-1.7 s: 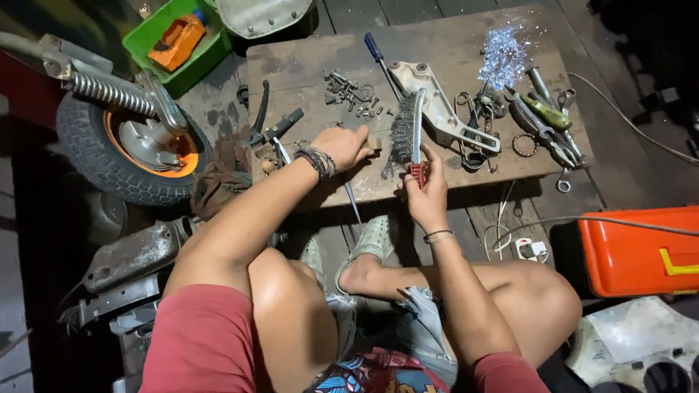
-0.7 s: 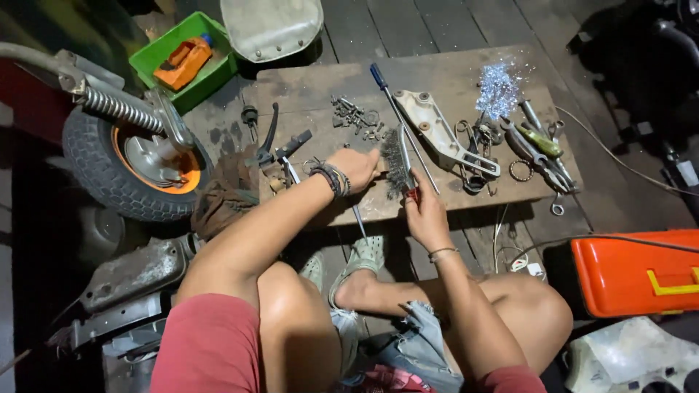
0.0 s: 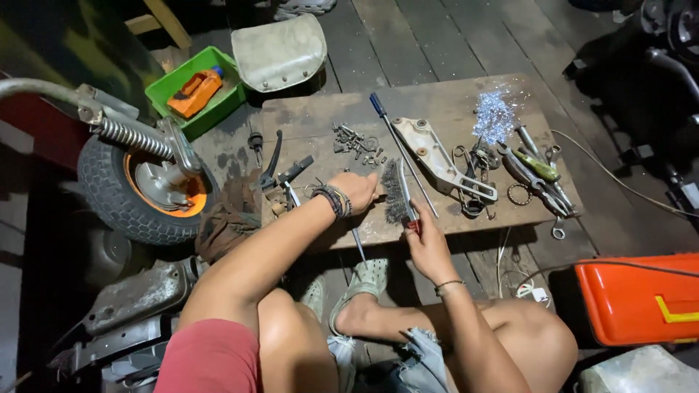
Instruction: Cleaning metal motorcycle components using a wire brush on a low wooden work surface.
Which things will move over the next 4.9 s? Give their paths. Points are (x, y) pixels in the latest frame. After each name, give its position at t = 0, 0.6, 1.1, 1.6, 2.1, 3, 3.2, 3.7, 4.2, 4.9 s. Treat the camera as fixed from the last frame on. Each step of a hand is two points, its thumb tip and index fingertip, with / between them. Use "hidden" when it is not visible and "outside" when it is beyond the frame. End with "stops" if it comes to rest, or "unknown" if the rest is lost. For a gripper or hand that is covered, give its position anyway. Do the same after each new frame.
right hand: (410, 233)/(413, 201) (403, 227)/(406, 194) (403, 223)/(406, 189) (407, 229)/(408, 196) (407, 238)/(408, 203) (407, 238)/(412, 204) (407, 230)/(410, 197) (407, 231)/(409, 199) (409, 228)/(413, 193) (405, 235)/(409, 199)

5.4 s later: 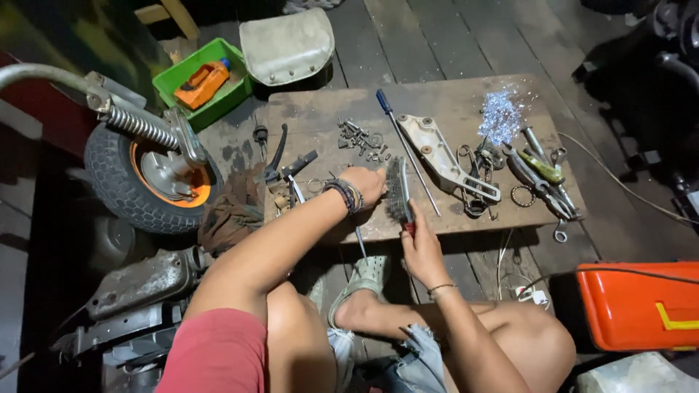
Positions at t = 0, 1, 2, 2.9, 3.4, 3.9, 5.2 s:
wire brush with red handle: (401, 199) (401, 197) (404, 194) (408, 195) (407, 193) (407, 196) (436, 180)
small brass-colored metal part: hidden hidden (384, 184) (385, 185) (385, 183) (383, 184) (366, 187)
left hand: (380, 183)/(371, 183) (380, 186)/(369, 183) (377, 185)/(368, 182) (381, 188)/(370, 184) (379, 187)/(370, 183) (375, 188)/(368, 184) (363, 189)/(351, 182)
right hand: (407, 236)/(412, 202) (407, 232)/(414, 198) (408, 230)/(414, 195) (412, 230)/(420, 197) (412, 230)/(417, 197) (412, 229)/(415, 197) (442, 216)/(449, 184)

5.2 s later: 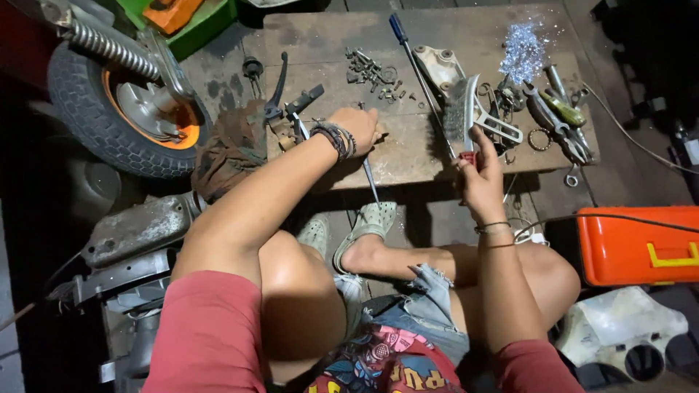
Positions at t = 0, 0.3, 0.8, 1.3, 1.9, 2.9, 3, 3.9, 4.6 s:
wire brush with red handle: (462, 124) (416, 127) (409, 144) (404, 133) (411, 138) (408, 140) (408, 141) (411, 132) (418, 132)
right hand: (465, 163)/(476, 129) (420, 159)/(432, 131) (416, 171)/(420, 146) (414, 165)/(416, 137) (415, 172)/(421, 142) (413, 171)/(416, 142) (414, 170)/(416, 144) (416, 169)/(420, 136) (420, 168)/(429, 133)

